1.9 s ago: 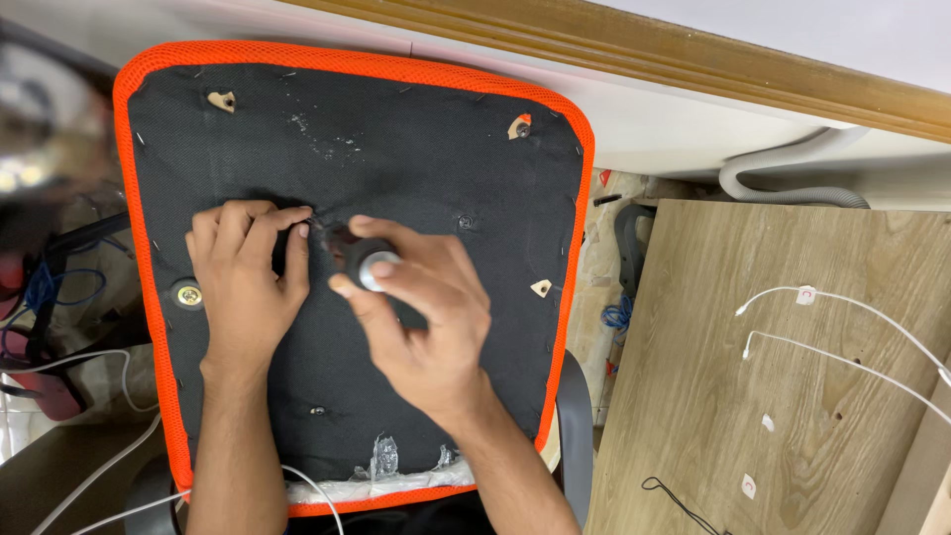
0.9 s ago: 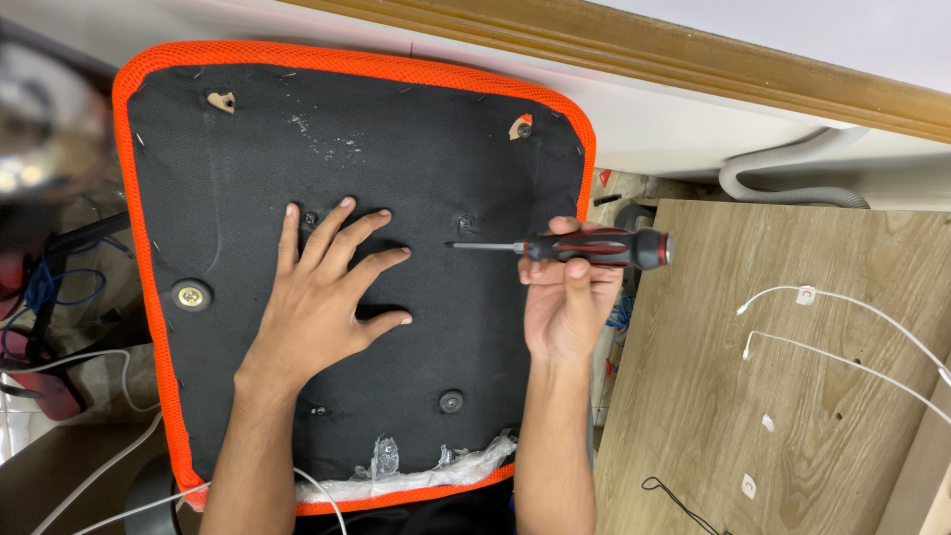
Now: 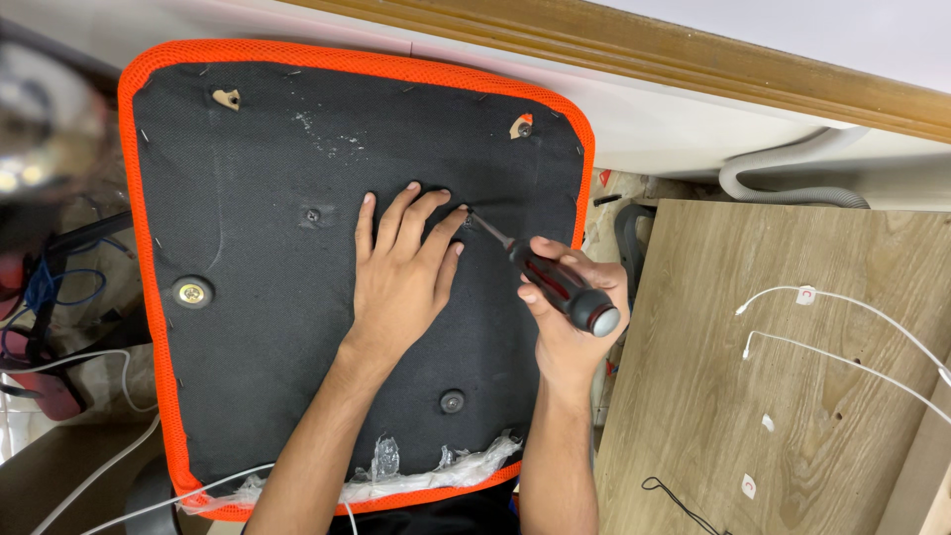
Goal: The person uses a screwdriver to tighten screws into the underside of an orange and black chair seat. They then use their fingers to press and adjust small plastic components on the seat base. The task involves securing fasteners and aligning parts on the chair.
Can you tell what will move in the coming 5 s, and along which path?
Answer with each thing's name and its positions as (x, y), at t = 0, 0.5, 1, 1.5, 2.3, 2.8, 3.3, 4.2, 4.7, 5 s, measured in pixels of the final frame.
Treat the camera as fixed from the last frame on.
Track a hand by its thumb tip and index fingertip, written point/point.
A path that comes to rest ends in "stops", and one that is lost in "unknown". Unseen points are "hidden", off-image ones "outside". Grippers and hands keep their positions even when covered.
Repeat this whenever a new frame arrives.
black and red screwdriver: (548, 276) (537, 273) (535, 277) (533, 261) (525, 254) (522, 261) (524, 261) (514, 262) (507, 266) (518, 272)
left hand: (458, 247)/(460, 212) (446, 242)/(467, 210) (448, 242)/(480, 215) (469, 233)/(484, 214) (445, 239)/(476, 211) (447, 244)/(475, 212) (452, 244)/(475, 212) (457, 247)/(474, 212) (449, 254)/(468, 215) (448, 254)/(469, 219)
right hand: (521, 289)/(569, 269) (510, 283)/(556, 267) (509, 286)/(554, 271) (515, 281)/(597, 266) (515, 280)/(562, 273) (515, 292)/(562, 290) (525, 297)/(578, 294) (523, 307)/(545, 290) (505, 308)/(532, 292) (516, 318)/(555, 304)

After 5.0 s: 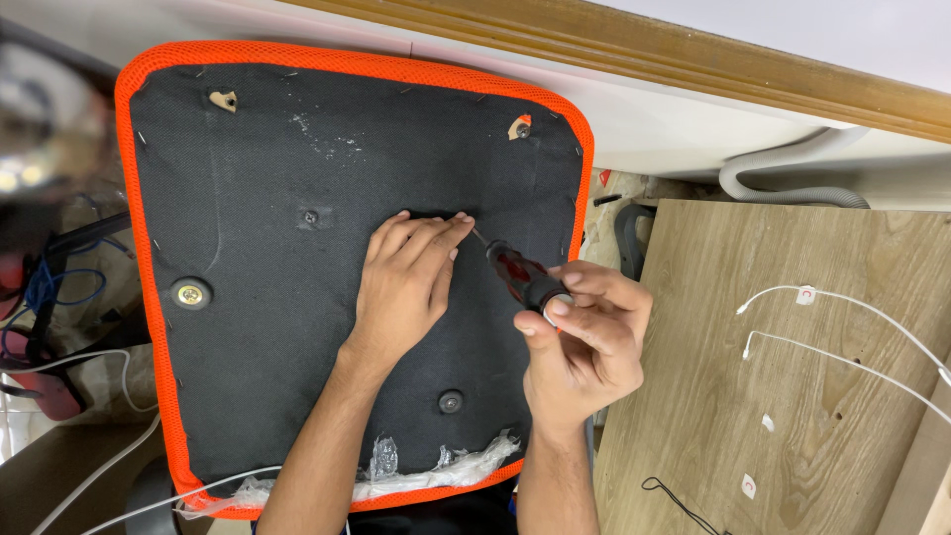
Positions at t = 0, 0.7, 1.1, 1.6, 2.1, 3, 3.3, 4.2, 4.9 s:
black and red screwdriver: (517, 273) (516, 267) (538, 257) (520, 266) (572, 303) (506, 288) (503, 283) stops
right hand: (515, 319)/(554, 305) (513, 317)/(552, 297) (544, 315)/(570, 279) (502, 301)/(562, 293) (608, 290)/(661, 286) (483, 266)/(524, 222) (476, 269)/(510, 222) (475, 279)/(506, 226) (472, 279)/(509, 215)

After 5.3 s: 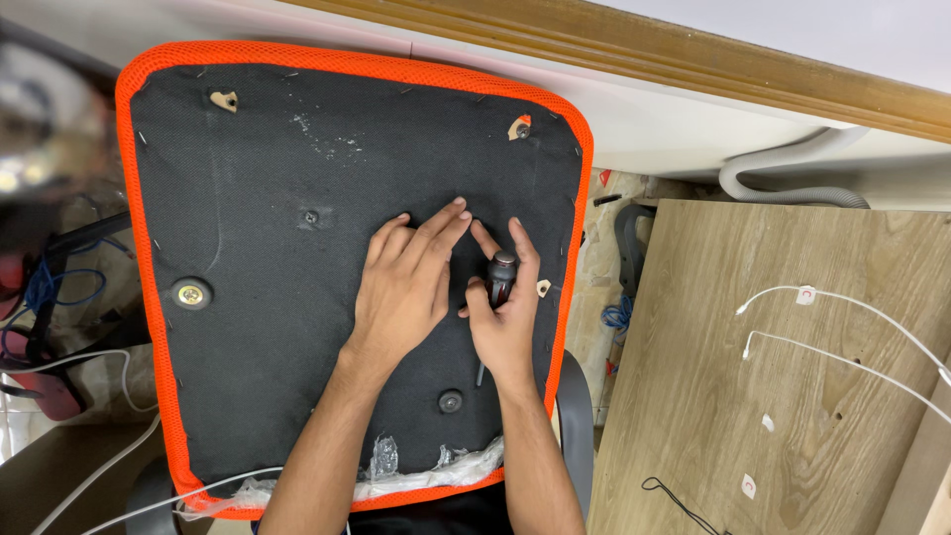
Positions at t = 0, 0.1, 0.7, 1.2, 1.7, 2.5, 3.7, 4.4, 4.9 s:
right hand: (473, 283)/(512, 220) (471, 279)/(501, 211) (470, 278)/(503, 212) (470, 282)/(495, 219) (469, 282)/(492, 217) (477, 284)/(503, 224) (476, 281)/(515, 218) stops

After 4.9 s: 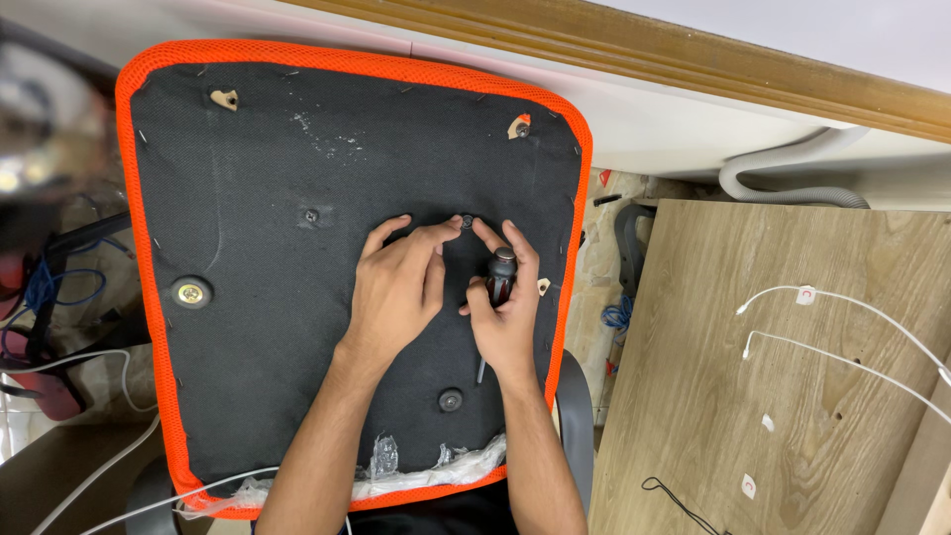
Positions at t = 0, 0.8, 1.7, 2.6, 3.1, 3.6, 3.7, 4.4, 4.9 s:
left hand: (434, 249)/(452, 226) (436, 257)/(456, 227) (436, 257)/(460, 221) (440, 262)/(467, 213) (442, 254)/(462, 216) stops

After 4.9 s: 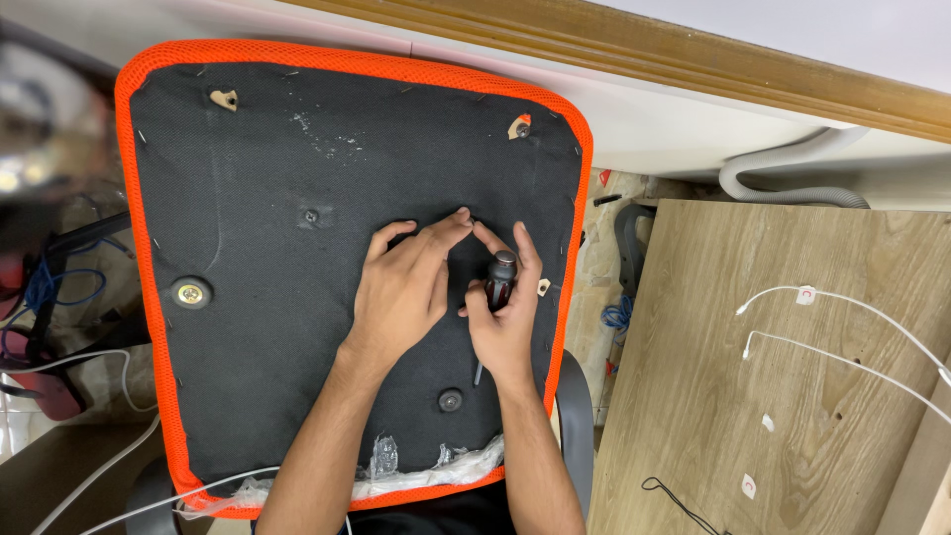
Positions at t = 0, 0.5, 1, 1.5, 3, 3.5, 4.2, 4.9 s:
black and red screwdriver: (498, 288) (502, 287) (488, 281) (438, 337) stops
left hand: (436, 258)/(461, 221) (438, 263)/(460, 223) (447, 264)/(465, 222) (472, 266)/(470, 239) (457, 266)/(463, 220) (458, 264)/(464, 220) (456, 268)/(462, 232) (458, 271)/(464, 242)
right hand: (474, 285)/(519, 219) (476, 280)/(517, 220) (465, 275)/(503, 210) (488, 357)/(504, 291) (474, 267)/(491, 217) (468, 267)/(479, 219) (459, 263)/(476, 221) (464, 268)/(482, 229)

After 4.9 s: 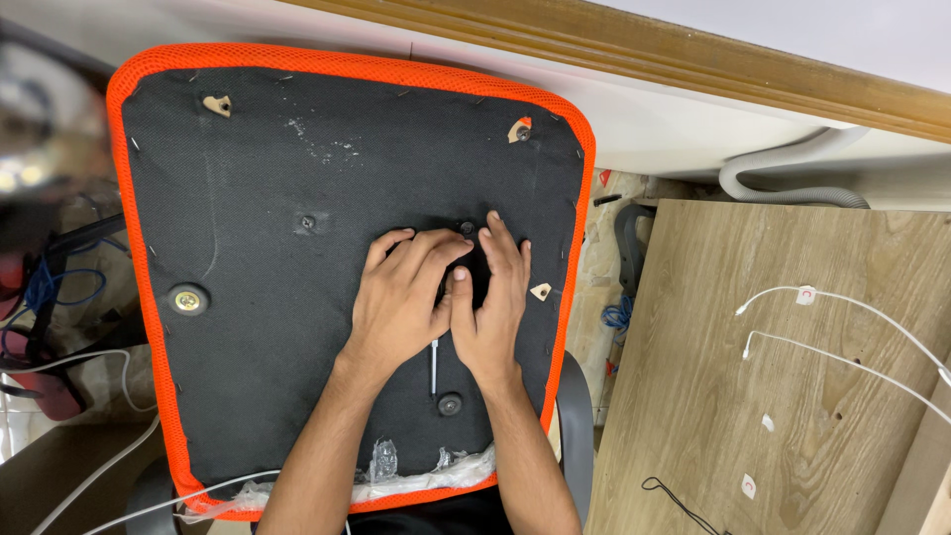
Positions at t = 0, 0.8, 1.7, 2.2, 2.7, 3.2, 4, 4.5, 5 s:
left hand: (457, 273)/(463, 244) (451, 271)/(460, 235) (450, 269)/(464, 232) (452, 271)/(460, 237) (447, 272)/(461, 233) (445, 271)/(462, 227) (448, 273)/(459, 224) (450, 269)/(464, 231) (447, 272)/(462, 217)
right hand: (463, 269)/(481, 230) (443, 272)/(476, 221) (455, 269)/(475, 228) (461, 270)/(473, 227) (467, 276)/(474, 228) (477, 277)/(479, 229) stops

